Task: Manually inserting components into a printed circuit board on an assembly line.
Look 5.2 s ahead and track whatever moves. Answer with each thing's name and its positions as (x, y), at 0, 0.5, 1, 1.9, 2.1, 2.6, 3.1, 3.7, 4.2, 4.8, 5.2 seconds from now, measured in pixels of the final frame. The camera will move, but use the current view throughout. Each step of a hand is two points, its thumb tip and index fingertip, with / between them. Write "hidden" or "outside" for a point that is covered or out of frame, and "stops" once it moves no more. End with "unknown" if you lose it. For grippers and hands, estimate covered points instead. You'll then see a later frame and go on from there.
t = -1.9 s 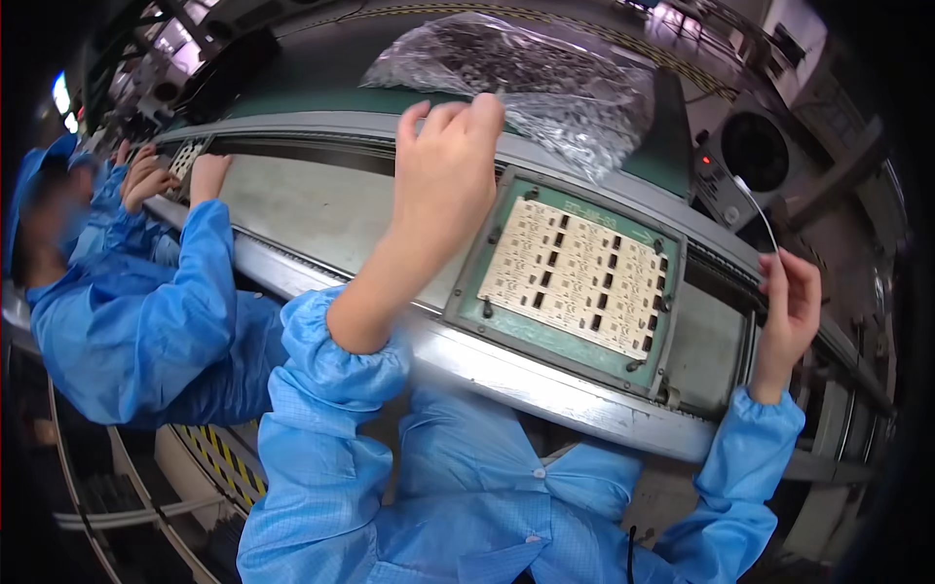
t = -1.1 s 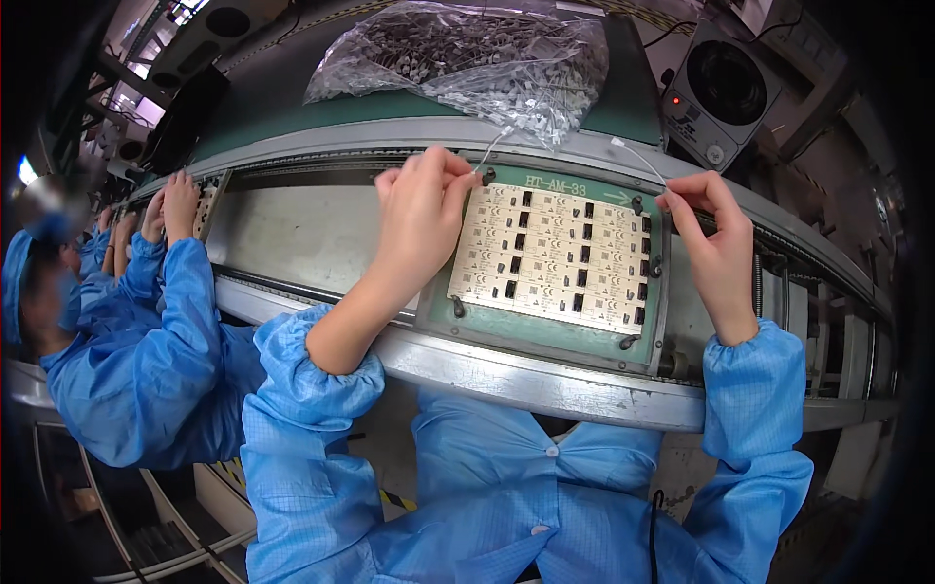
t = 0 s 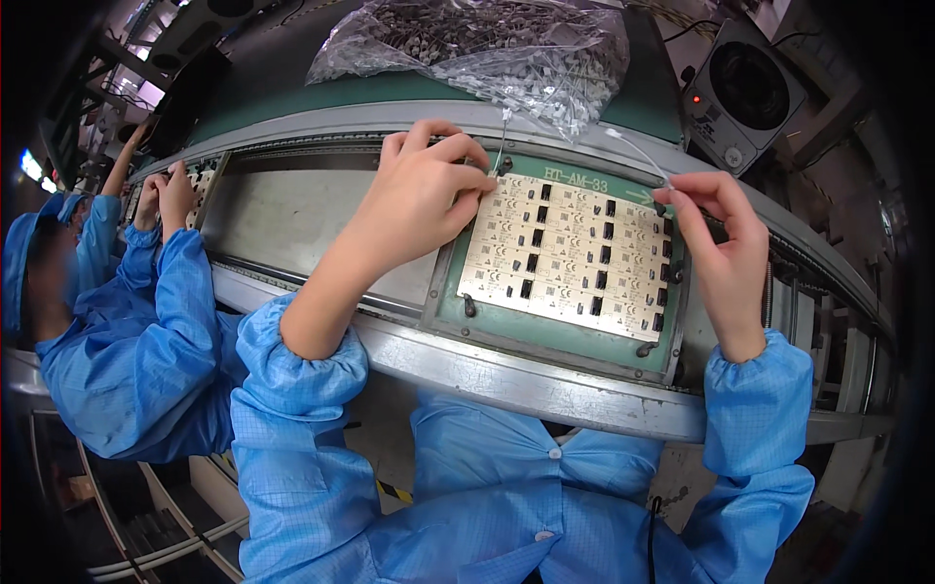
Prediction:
gray wire with white connectors: (647, 158) (573, 147) (560, 152) (569, 162) stops
gray wire with white connectors: hidden hidden hidden (507, 122) (507, 129) (488, 127) (505, 161) stops
left hand: (475, 194)/(482, 189) (480, 24)/(490, 15) outside (510, 165)/(494, 157) (508, 174)/(494, 168) (490, 187)/(481, 186) (493, 211)/(496, 209) (478, 216)/(485, 216) (477, 217)/(487, 211) (491, 234)/(499, 219) (485, 230)/(489, 209)
right hand: (678, 196)/(672, 185) (582, 185)/(585, 181) (573, 192)/(574, 186) (587, 221)/(577, 215) (584, 155)/(576, 145) (562, 36)/(537, 28) (551, 43)/(551, 41) (516, 7)/(521, 11) (510, 42)/(511, 34) outside (674, 90)/(672, 95)

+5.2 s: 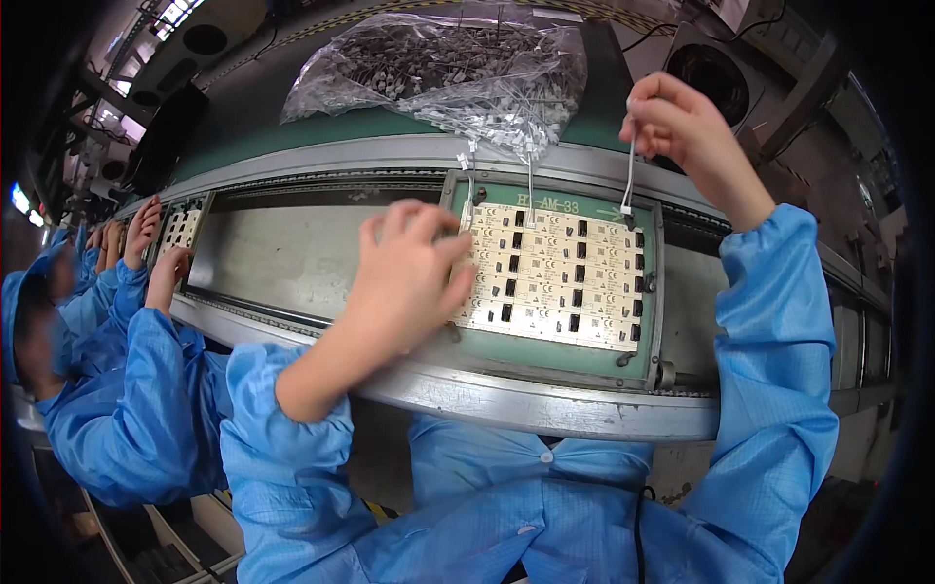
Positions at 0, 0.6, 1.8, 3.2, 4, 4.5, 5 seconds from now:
gray wire with white connectors: (631, 164) (588, 160) (587, 191) (618, 191) stops
left hand: (457, 258)/(459, 237) (436, 88)/(441, 73) (450, 255)/(452, 251) (441, 90)/(440, 80) (432, 197)/(451, 174) (458, 298)/(465, 286) (456, 287)/(460, 279)
right hand: (633, 102)/(631, 106) (598, 209)/(588, 196) (616, 225)/(612, 213) (619, 240)/(623, 239) (620, 235)/(620, 232) (591, 180)/(568, 169) (439, 73)/(443, 74)

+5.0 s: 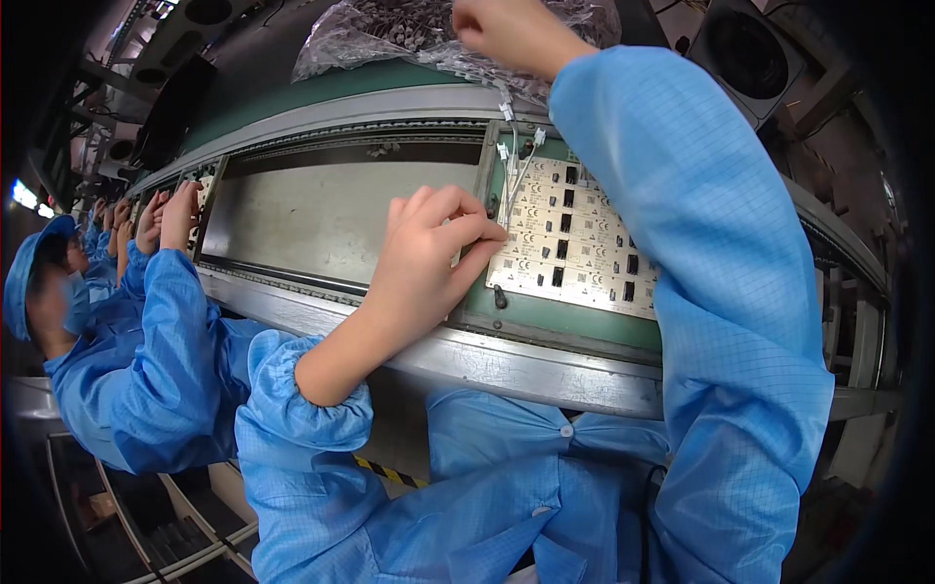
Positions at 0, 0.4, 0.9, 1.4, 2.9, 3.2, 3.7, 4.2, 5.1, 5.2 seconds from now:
gray wire with white connectors: hidden hidden (676, 158) (687, 152) (592, 167) stops
left hand: (487, 247)/(492, 239) (479, 249)/(486, 241) (483, 273)/(500, 258) (438, 8)/outside (489, 275)/(491, 271) (485, 280)/(495, 277) (474, 291)/(498, 279) (460, 197)/(477, 182) (429, 21)/(437, 9) outside
right hand: (467, 29)/(471, 30) outside (713, 179)/(700, 169) (704, 194)/(699, 176) (617, 225)/(600, 213) (537, 45)/(531, 29) outside outside (677, 237)/(676, 228) (681, 227)/(682, 218)

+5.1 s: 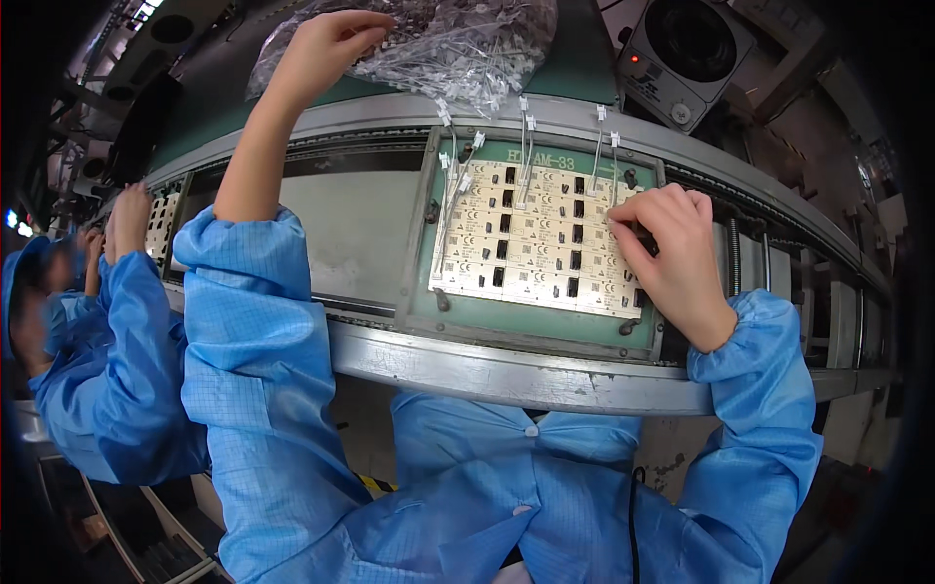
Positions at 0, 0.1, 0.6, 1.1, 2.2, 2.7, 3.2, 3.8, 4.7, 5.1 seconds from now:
gray wire with white connectors: hidden hidden (513, 147) (539, 162) (557, 183) (563, 184) (568, 186) (560, 186) (564, 189) (567, 190)
gray wire with white connectors: (615, 172) (615, 171) (588, 164) (604, 166) (609, 176) (612, 177) stops
gray wire with white connectors: hidden hidden hidden hidden hidden hidden hidden (677, 153) (664, 180) (642, 184)
left hand: (373, 32)/(382, 20) (358, 11)/(366, 0) (498, 175)/(505, 157) (523, 220)/(525, 211) (541, 245)/(550, 234) (527, 235)/(526, 228) (533, 234)/(534, 231) (520, 233)/(524, 225) (558, 236)/(571, 220) (690, 569)/(767, 582)
right hand: (624, 228)/(623, 219) (627, 216)/(627, 207) (607, 220)/(607, 217) (613, 218)/(614, 212) (631, 231)/(613, 212) (384, 21)/(389, 15) outside (720, 166)/(701, 170) (693, 215)/(688, 204) (664, 233)/(662, 227)

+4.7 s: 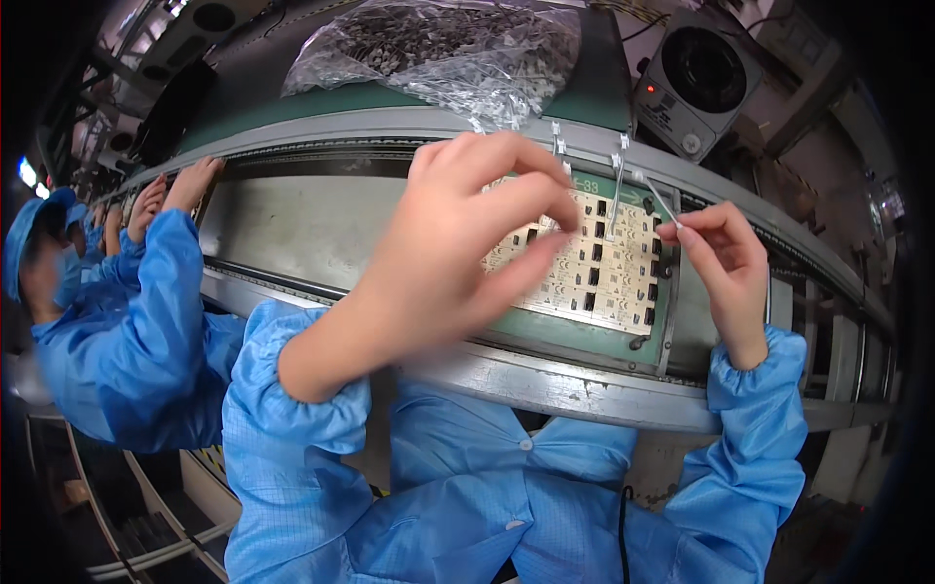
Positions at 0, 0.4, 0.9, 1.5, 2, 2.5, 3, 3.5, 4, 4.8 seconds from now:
gray wire with white connectors: (659, 200) (638, 204) (596, 210) (623, 216) (625, 217) (636, 220) stops
gray wire with white connectors: hidden hidden hidden hidden hidden hidden (510, 55) (494, 48) (502, 87) (513, 156)
left hand: (548, 243)/(559, 229) (604, 500)/(684, 526) unknown
right hand: (685, 234)/(681, 223) (658, 251)/(656, 246) (609, 264)/(614, 258) (623, 262)/(624, 258) (634, 279)/(621, 258) (639, 272)/(626, 260) (527, 84)/(517, 90) (499, 45)/(486, 51) (526, 59)/(502, 46) (464, 40)/(480, 35)

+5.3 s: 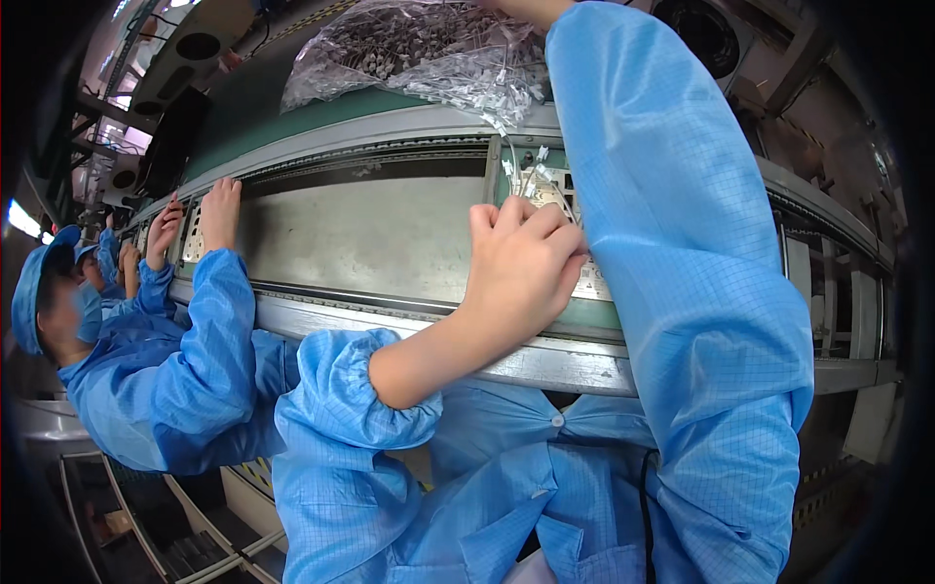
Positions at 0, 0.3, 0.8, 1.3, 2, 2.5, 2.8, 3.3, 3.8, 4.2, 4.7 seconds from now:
gray wire with white connectors: (560, 194) (595, 201) (602, 213) stops
gray wire with white connectors: hidden hidden (752, 195) (744, 211) (701, 209) (675, 229) (678, 234) (678, 230) (680, 233) (673, 233) (679, 262)
left hand: (575, 259)/(577, 252) (582, 260)/(590, 256) (587, 280)/(597, 268) (542, 32)/(532, 21) outside (495, 16)/(487, 13) (454, 20)/(457, 3) (467, 33)/(470, 22) outside outside (617, 273)/(618, 270)
right hand: outside outside (771, 158)/(759, 115) (751, 214)/(743, 200) (687, 252)/(687, 242) (675, 275)/(673, 268) (683, 293)/(669, 274) (676, 278)/(679, 274) (676, 281)/(679, 276) (691, 279)/(675, 267) (666, 123)/(651, 113)

